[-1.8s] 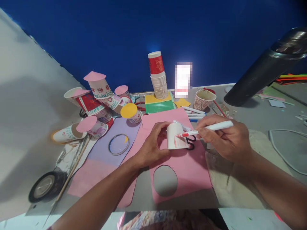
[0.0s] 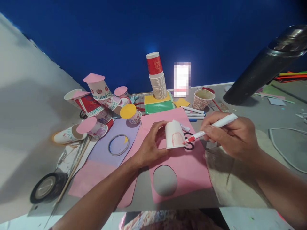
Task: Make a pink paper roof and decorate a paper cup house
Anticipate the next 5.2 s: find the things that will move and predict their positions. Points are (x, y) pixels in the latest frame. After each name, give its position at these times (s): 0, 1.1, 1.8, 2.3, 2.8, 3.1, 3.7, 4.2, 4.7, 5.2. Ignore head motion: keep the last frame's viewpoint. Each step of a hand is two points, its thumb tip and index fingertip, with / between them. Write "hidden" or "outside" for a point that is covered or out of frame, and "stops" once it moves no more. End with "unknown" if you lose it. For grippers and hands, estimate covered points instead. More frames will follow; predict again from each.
white paper cup with a drawn door: (175, 135) (176, 136) (177, 137) (173, 132) (162, 125) (163, 126) (163, 126) (162, 124) (161, 123) (161, 122)
white marker with red tip: (212, 128) (204, 133) (205, 132) (219, 110) (237, 86) (224, 83) (211, 88) (212, 95) stops
left hand: (178, 152)/(170, 125) (176, 153)/(172, 127) (177, 154)/(173, 128) (172, 147)/(167, 121) (166, 136)/(156, 117) (166, 135)/(156, 118) (170, 132)/(157, 118) (167, 134)/(156, 117) (162, 128)/(154, 116) (161, 127)/(155, 115)
right hand: (201, 125)/(203, 133) (195, 133)/(197, 140) (197, 129)/(198, 137) (210, 108)/(208, 110) (233, 81)/(226, 88) (218, 82)/(216, 88) (204, 89)/(208, 98) (220, 78)/(221, 80) (198, 116)/(194, 119) (194, 121)/(196, 122)

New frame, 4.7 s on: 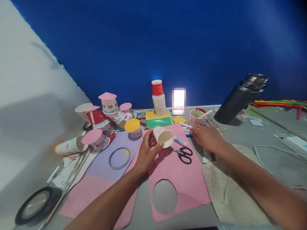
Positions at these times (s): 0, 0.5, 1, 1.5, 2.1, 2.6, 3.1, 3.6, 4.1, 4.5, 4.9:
white paper cup with a drawn door: (163, 137) (163, 136) (162, 136) (166, 138) (171, 143) (174, 145) (173, 147) (171, 145) (166, 141) (165, 139) (162, 137)
white marker with teal end: (188, 132) (190, 132) (191, 129) (192, 129) (192, 127) (184, 132) (182, 137) (187, 133) (198, 118) (185, 134) (184, 147)
left hand: (164, 141)/(157, 130) (163, 140)/(157, 129) (168, 144)/(156, 130) (168, 149)/(159, 132) (172, 157)/(164, 135) (172, 161)/(168, 137) (176, 164)/(168, 134) (171, 156)/(167, 136) (164, 153)/(160, 133) (165, 150)/(158, 132) (166, 146)/(155, 130)
right hand: (194, 132)/(191, 134) (191, 136)/(193, 138) (192, 133)/(194, 138) (193, 138)/(185, 135) (185, 136)/(186, 128) (181, 157)/(178, 135) (179, 159)/(176, 138) (181, 154)/(177, 137) (189, 134)/(192, 125) (183, 152)/(180, 148) (184, 154)/(185, 154)

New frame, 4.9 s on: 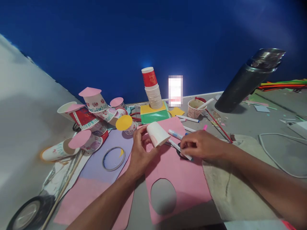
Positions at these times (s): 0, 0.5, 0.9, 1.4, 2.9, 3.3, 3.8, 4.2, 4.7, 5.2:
white paper cup with a drawn door: (157, 134) (157, 134) (157, 134) (163, 137) (170, 149) (170, 149) (170, 150) (168, 147) (160, 139) (161, 139)
white marker with pink end: (190, 130) (190, 127) (191, 120) (196, 124) (196, 139) (196, 140) (196, 139) (230, 100) (204, 97) (198, 102)
left hand: (162, 144)/(149, 127) (161, 144)/(149, 127) (162, 144)/(149, 127) (162, 152)/(156, 130) (164, 160)/(166, 137) (164, 160)/(166, 137) (164, 161)/(167, 138) (164, 159)/(163, 136) (164, 147)/(154, 131) (166, 145)/(154, 130)
right hand: (182, 151)/(183, 150) (196, 129)/(199, 132) (194, 126)/(187, 119) (200, 123)/(194, 122) (188, 140)/(187, 140) (188, 140)/(186, 142) (190, 139)/(188, 142) (215, 104)/(217, 105) (201, 96)/(203, 98) (196, 105)/(195, 105)

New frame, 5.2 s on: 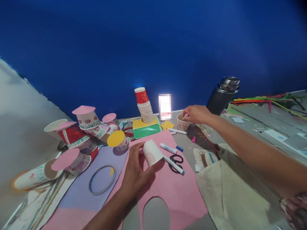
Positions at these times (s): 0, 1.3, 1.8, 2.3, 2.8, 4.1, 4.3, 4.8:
white paper cup with a drawn door: (153, 153) (152, 152) (150, 148) (157, 149) stops
left hand: (158, 159)/(146, 145) (158, 158)/(146, 144) (151, 155)/(140, 140) (157, 146)/(149, 126) (187, 126)/(189, 115) (187, 128)/(186, 119) stops
right hand: (184, 119)/(184, 119) (188, 125)/(187, 114) (185, 113)/(187, 116) (186, 114)/(185, 118) (187, 115)/(185, 118) (186, 115)/(183, 118) (186, 111)/(184, 112) (189, 117)/(192, 122)

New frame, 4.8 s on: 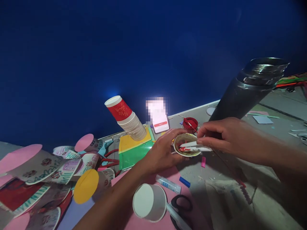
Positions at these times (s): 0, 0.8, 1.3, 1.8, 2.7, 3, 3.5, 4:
white paper cup with a drawn door: (149, 203) (149, 203) (149, 203) (149, 203) outside (151, 219) (144, 197) (137, 187)
white marker with teal end: (177, 218) (177, 218) (177, 218) (177, 218) (177, 218) (177, 218) (177, 218) (172, 213)
white marker with pink end: (190, 144) (193, 156) (190, 158) (191, 154) stops
short patterned paper cup: (187, 146) (190, 160) (189, 160) (189, 163) stops
left hand: (195, 158)/(192, 136) (189, 176)/(193, 150) (189, 177)/(194, 147) (168, 176)/(170, 152) outside/(144, 213) outside/(139, 226) outside/(126, 204) (131, 221)/(117, 193)
right hand: (195, 139)/(201, 145) (194, 154)/(199, 158) (190, 153)/(195, 159) (200, 143)/(199, 141) outside outside/(143, 204) (199, 176)/(202, 183) outside/(176, 207)

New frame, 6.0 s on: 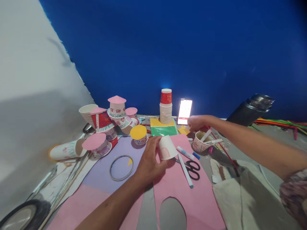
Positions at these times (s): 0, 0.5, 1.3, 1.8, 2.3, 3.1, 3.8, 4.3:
white paper cup with a drawn door: (167, 148) (167, 148) (171, 153) stops
white marker with blue end: hidden (201, 151) (201, 149) (196, 151) (196, 150) (194, 150) (194, 150) (195, 152)
left hand: (169, 157)/(164, 138) (164, 161)/(165, 139) (166, 166)/(170, 143) (167, 165)/(171, 145) stops

